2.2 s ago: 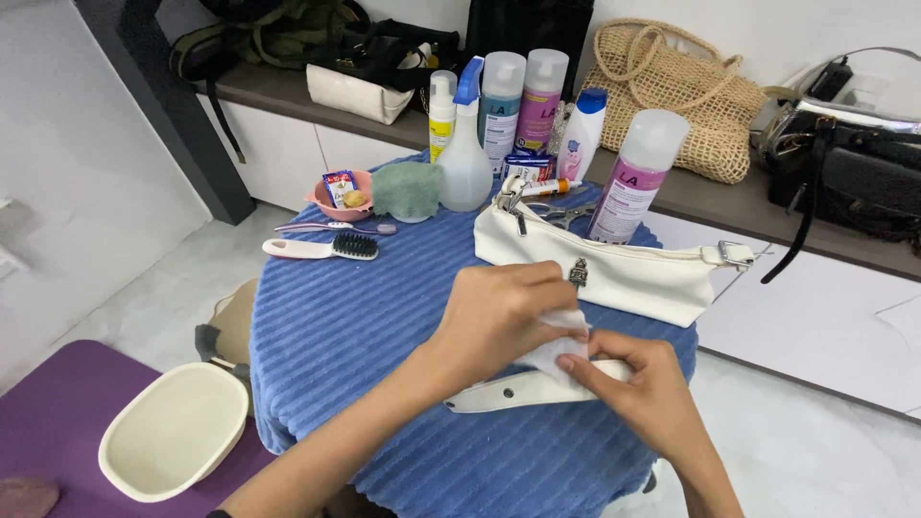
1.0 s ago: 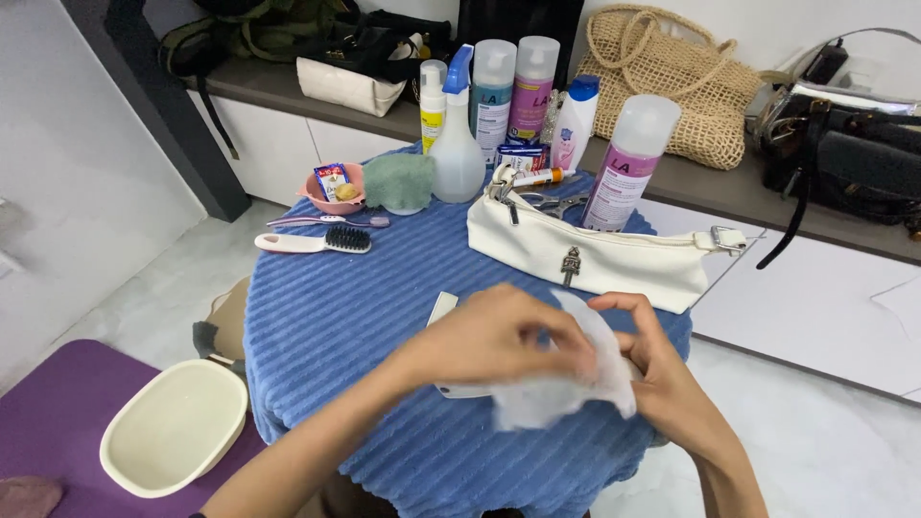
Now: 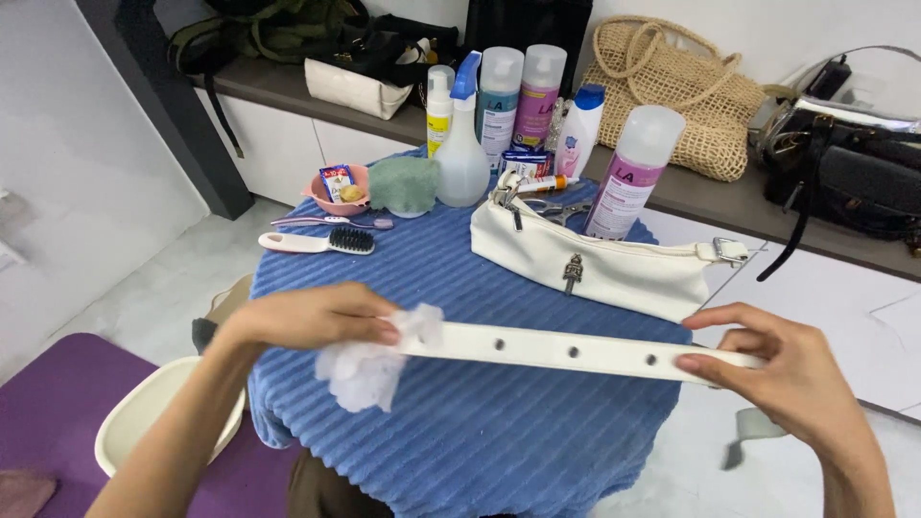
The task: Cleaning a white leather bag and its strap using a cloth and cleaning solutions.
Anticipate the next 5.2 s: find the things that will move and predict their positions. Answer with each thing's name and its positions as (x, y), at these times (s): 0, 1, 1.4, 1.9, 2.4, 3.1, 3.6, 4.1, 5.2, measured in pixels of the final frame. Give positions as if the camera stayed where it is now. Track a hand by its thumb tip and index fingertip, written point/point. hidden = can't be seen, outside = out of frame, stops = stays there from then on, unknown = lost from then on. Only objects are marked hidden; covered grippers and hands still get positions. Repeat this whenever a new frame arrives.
white leather handbag: (590, 272) (590, 272) (580, 257) (470, 318) (442, 300) (440, 294) (533, 198) (521, 253) (552, 268)
white leather strap with eyelets: (604, 355) (524, 355) stops
white cleaning wipe: (371, 360) (214, 257) (335, 289) (345, 215) (435, 224) (454, 148) (451, 55) (469, 202) (517, 219)
left hand: (388, 336)/(411, 334) (166, 249)/(200, 241) (250, 274)/(326, 268) (353, 279)/(377, 258) (466, 298)/(448, 229) (490, 215)/(462, 161) (502, 161)/(499, 27) (496, 251)/(447, 157) (505, 235)/(522, 169)
right hand: (681, 372)/(690, 335) (568, 254)/(582, 219) (564, 218)/(568, 209) (506, 249)/(498, 258) (506, 232)/(488, 227) (540, 162)/(498, 147) (558, 179)/(529, 203) (535, 273)/(544, 219) (658, 260)/(608, 218)

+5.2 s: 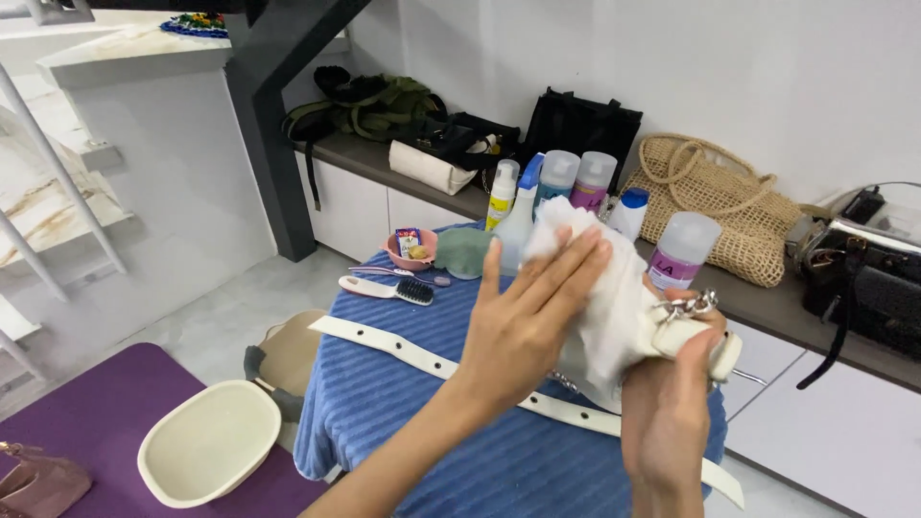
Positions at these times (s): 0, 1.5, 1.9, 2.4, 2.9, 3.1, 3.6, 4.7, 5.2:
white leather handbag: (633, 324) (518, 427) (520, 415) (509, 422) (515, 420) (520, 411) (519, 421) (619, 412) (594, 414)
white cleaning wipe: (593, 288) (542, 332) (568, 449) (539, 485) (501, 464) (525, 452) (555, 491) (518, 323) (536, 342)
left hand: (579, 300)/(603, 249) (554, 364)/(546, 329) (533, 468)/(560, 445) (503, 504)/(516, 486) (495, 505)/(516, 468) (504, 494)/(527, 446) (507, 509)/(537, 479) (506, 271)/(496, 303) (553, 363)/(549, 339)
right hand: (714, 335)/(670, 297) (575, 306)/(561, 302) (570, 313)/(571, 295) (566, 320)/(563, 306) (563, 324)/(546, 325) (555, 405)/(569, 381) outside/(584, 511) (725, 479)/(714, 479) (664, 492)/(694, 479)

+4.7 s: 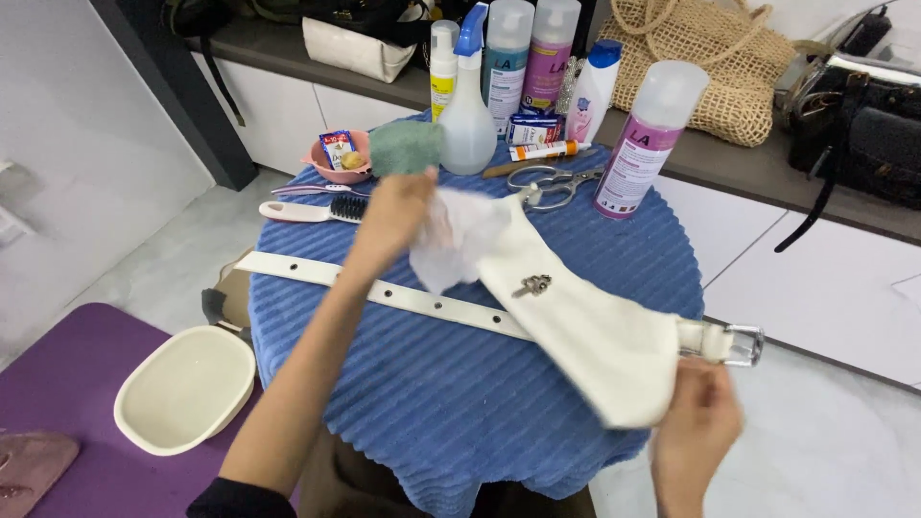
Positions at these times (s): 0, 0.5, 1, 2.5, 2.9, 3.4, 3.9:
white leather handbag: (573, 317) (549, 320) (532, 313) (569, 309) (563, 309) (515, 309) (489, 330)
white cleaning wipe: (455, 235) (484, 251) (625, 355) (466, 222) (546, 310) (610, 369) (575, 365)
left hand: (430, 174)/(427, 215) (503, 271)/(498, 244) (608, 398)/(634, 353) (468, 239)/(474, 227) (543, 339)/(552, 332) (598, 418)/(628, 382) (559, 382)/(587, 352)
right hand: (687, 367)/(675, 368) (623, 390)/(655, 370) (648, 390)/(627, 365) (686, 350)/(657, 351) (684, 349)/(658, 346) (637, 344)/(610, 323) (652, 340)/(566, 334)

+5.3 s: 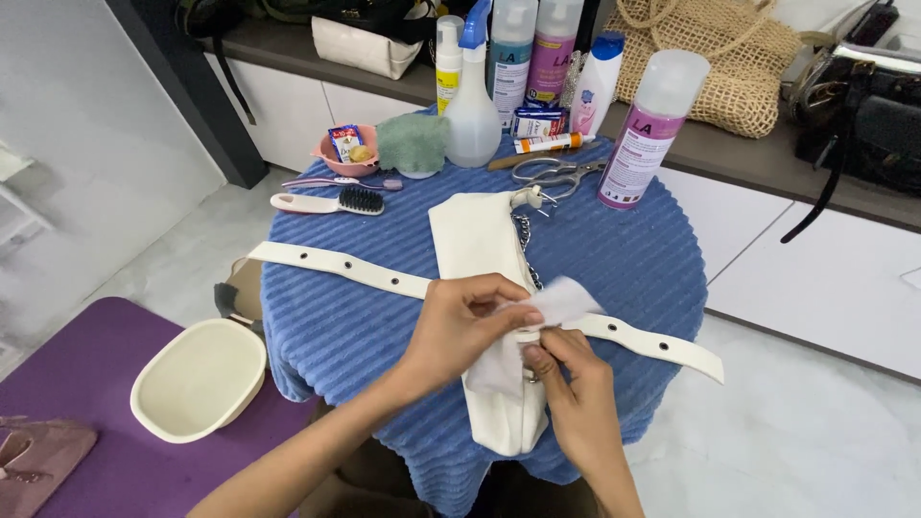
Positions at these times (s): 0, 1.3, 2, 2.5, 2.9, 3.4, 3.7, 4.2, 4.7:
white leather handbag: (494, 317) (506, 305) (518, 261) (536, 268) (532, 266) (521, 272) (517, 270) (518, 273) (520, 276)
white cleaning wipe: (530, 328) (536, 436) (560, 278) (479, 223) (469, 198) (533, 229) (559, 257) (542, 247) (529, 232)
left hand: (534, 318)/(534, 312) (518, 448)/(537, 453) (591, 332)/(613, 284) (517, 261)/(519, 216) (471, 243)/(488, 216) (546, 262)/(562, 245) (567, 297)/(587, 280) (552, 288)/(556, 278) (523, 259)/(533, 255)
right hand: (523, 352)/(521, 353) (599, 334)/(580, 329) (612, 348)/(555, 344) (658, 359)/(632, 363) (617, 311)/(611, 317) (584, 339)/(589, 322) (584, 340)/(586, 324) stops

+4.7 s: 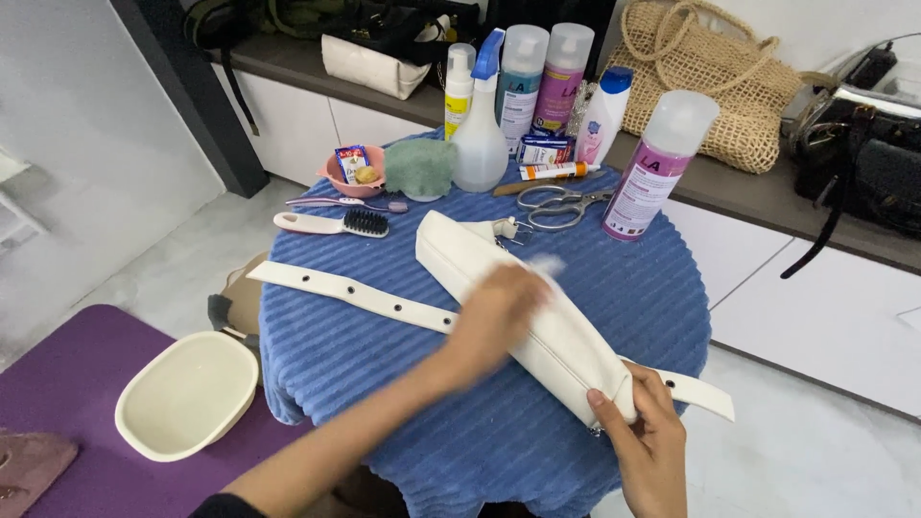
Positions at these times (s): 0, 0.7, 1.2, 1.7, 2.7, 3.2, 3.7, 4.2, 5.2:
white leather handbag: (528, 317) (524, 319) (506, 321) (513, 323) (509, 321) (513, 328) (514, 336) (522, 316) (538, 348)
white cleaning wipe: (540, 273) (458, 285) (516, 300) (549, 301) (555, 330) (502, 297) (457, 241) (410, 189) (543, 249)
left hand: (533, 301)/(543, 297) (461, 253)/(445, 272) (525, 326)/(537, 313) (517, 340)/(537, 298) (531, 348)/(545, 322) (496, 300)/(485, 264) (453, 265)/(457, 253) (410, 201)/(423, 189) (541, 289)/(545, 278)
right hand: (596, 394)/(599, 376) (586, 363)/(609, 322) (556, 355)/(565, 336) (584, 353)/(577, 342) (586, 363)/(575, 344) (586, 360)/(601, 330) (584, 362)/(592, 337) (619, 354)/(627, 330) (572, 334)/(562, 299)

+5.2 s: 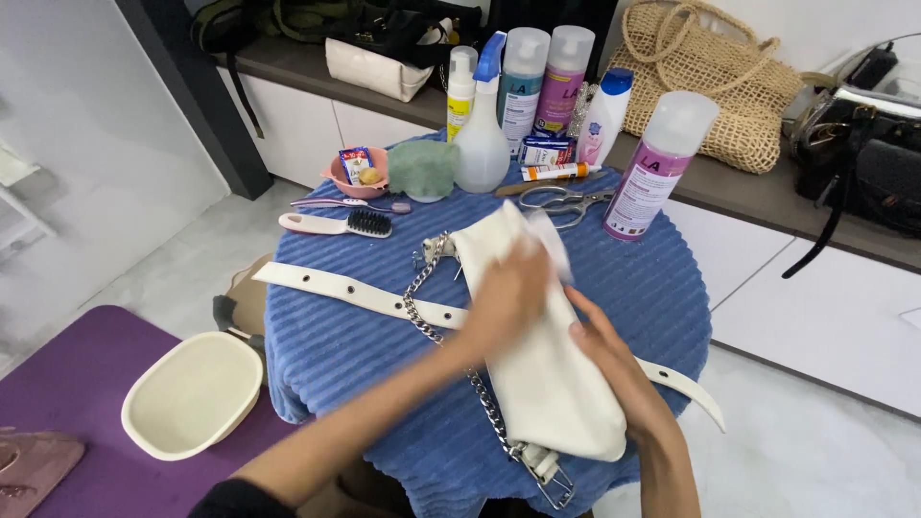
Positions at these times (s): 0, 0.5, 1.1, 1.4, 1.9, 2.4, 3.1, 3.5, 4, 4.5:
white leather handbag: (540, 342) (553, 338) (565, 334) (565, 322) (557, 318) (567, 328) (567, 331) (562, 330) (566, 328) (558, 337)
white cleaning wipe: (544, 245) (496, 230) (575, 272) (626, 395) (671, 419) (588, 386) (502, 229) (546, 335) (477, 270) (573, 475)
left hand: (543, 284)/(546, 274) (521, 269)/(515, 254) (571, 303)/(570, 281) (603, 437)/(608, 423) (638, 430)/(667, 422) (566, 397)/(559, 400) (501, 227)/(496, 229) (537, 345)/(546, 342) (510, 296)/(508, 292) (565, 467)/(556, 463)
right hand: (573, 328)/(563, 294) (601, 363)/(583, 305) (627, 367)/(614, 353) (625, 375)/(612, 355) (618, 358)/(603, 331) (623, 356)/(603, 313) (616, 352)/(601, 312) (612, 352)/(596, 313) (616, 344)/(598, 309) (611, 347)/(605, 327)

